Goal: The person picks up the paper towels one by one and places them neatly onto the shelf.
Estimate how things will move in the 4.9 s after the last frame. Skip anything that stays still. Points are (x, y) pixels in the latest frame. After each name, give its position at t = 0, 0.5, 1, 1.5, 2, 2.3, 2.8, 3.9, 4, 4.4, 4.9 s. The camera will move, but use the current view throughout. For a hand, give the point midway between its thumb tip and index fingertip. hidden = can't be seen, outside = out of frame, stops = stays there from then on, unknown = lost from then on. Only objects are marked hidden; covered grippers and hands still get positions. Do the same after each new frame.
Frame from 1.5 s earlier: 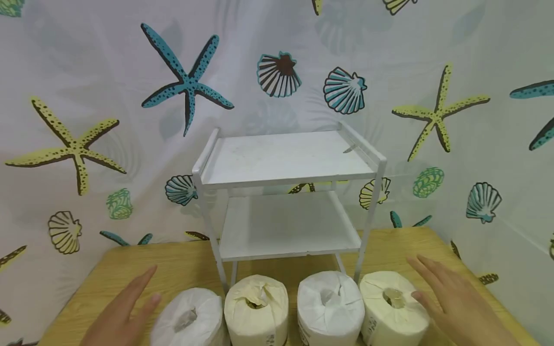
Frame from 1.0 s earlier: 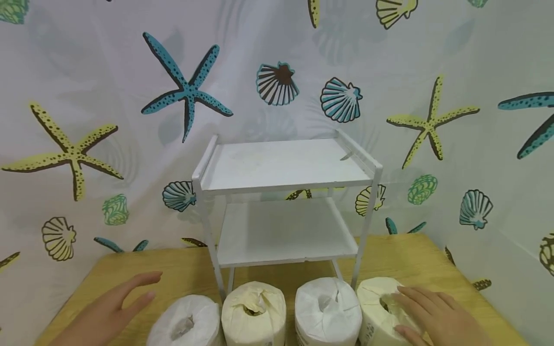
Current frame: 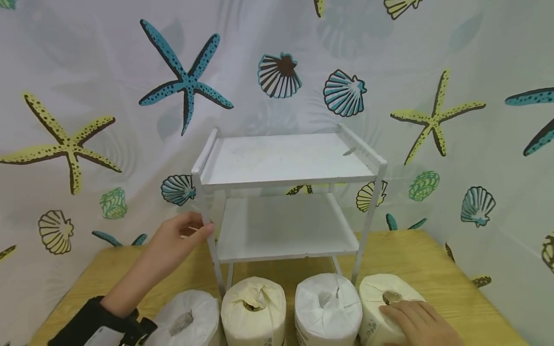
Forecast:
cream wrapped paper roll: (389, 312) (392, 311) (404, 303) (390, 293) (356, 276) (346, 264) (339, 242) (325, 222) (325, 222) (325, 222) (320, 220)
right hand: (374, 320) (377, 319) (387, 305) (377, 297) (348, 288) (335, 271) (326, 246) (315, 220) (317, 220) (332, 218) (313, 216)

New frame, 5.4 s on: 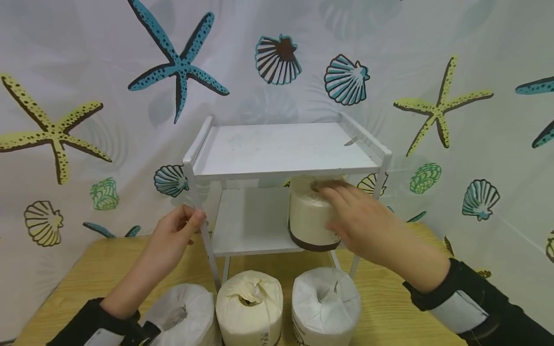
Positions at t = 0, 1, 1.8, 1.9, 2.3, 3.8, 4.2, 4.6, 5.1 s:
right hand: (322, 207) (327, 209) (316, 208) (315, 206) (308, 198) (319, 250) (317, 279) (315, 294) (310, 309)

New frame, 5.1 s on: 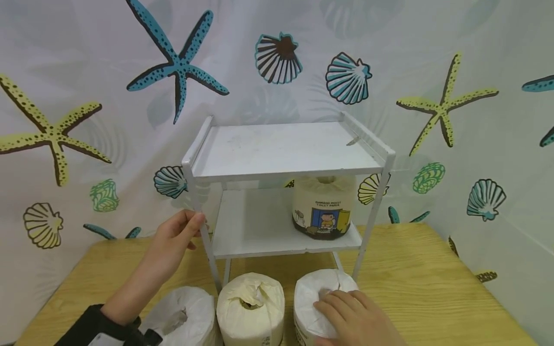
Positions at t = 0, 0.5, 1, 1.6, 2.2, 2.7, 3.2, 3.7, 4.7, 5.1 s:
white wrapped paper roll: (326, 309) (327, 310) (328, 308) (329, 306) (332, 299) (321, 285) (300, 271) (279, 250) (258, 226) (256, 218)
right hand: (312, 313) (310, 325) (311, 323) (317, 320) (322, 307) (317, 298) (294, 285) (276, 258) (253, 226) (250, 219)

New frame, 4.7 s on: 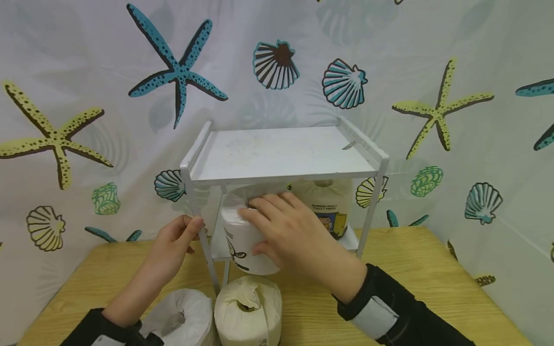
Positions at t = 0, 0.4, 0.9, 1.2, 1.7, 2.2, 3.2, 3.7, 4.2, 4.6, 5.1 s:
white wrapped paper roll: (255, 229) (253, 221) (253, 218) (252, 217) (251, 216) (248, 214) stops
right hand: (250, 229) (248, 222) (247, 217) (237, 210) (235, 211) (232, 207) (231, 206) (235, 207) (238, 208) (243, 208) (251, 223)

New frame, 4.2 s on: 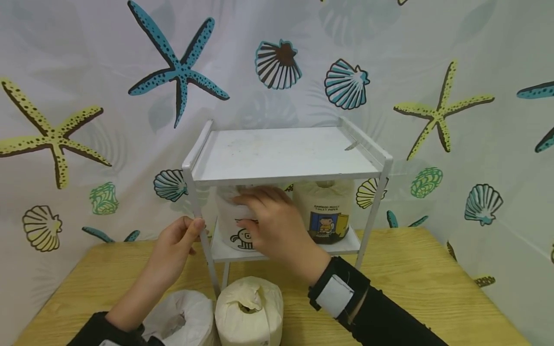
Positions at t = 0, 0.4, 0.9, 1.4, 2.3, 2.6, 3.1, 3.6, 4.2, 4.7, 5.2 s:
cream wrapped paper roll: (249, 314) (249, 314) (249, 314) (249, 314) (249, 314) (249, 314) (249, 315) (267, 315) (303, 304) (348, 246) (359, 162)
right hand: (240, 208) (245, 208) (253, 224) (239, 286) (237, 315) (240, 314) (241, 316) (259, 328) (295, 324) (351, 276) (358, 185)

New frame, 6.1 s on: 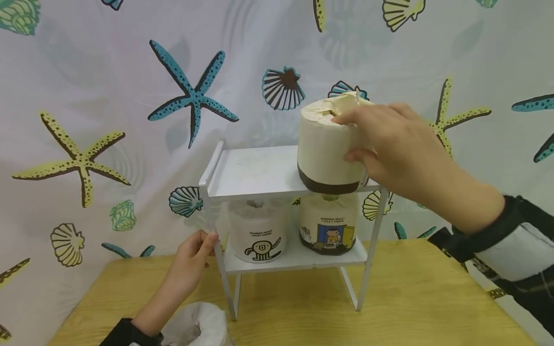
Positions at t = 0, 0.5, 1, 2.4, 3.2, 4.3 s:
right hand: (342, 141) (343, 134) (349, 132) (332, 130) (324, 123) (325, 127)

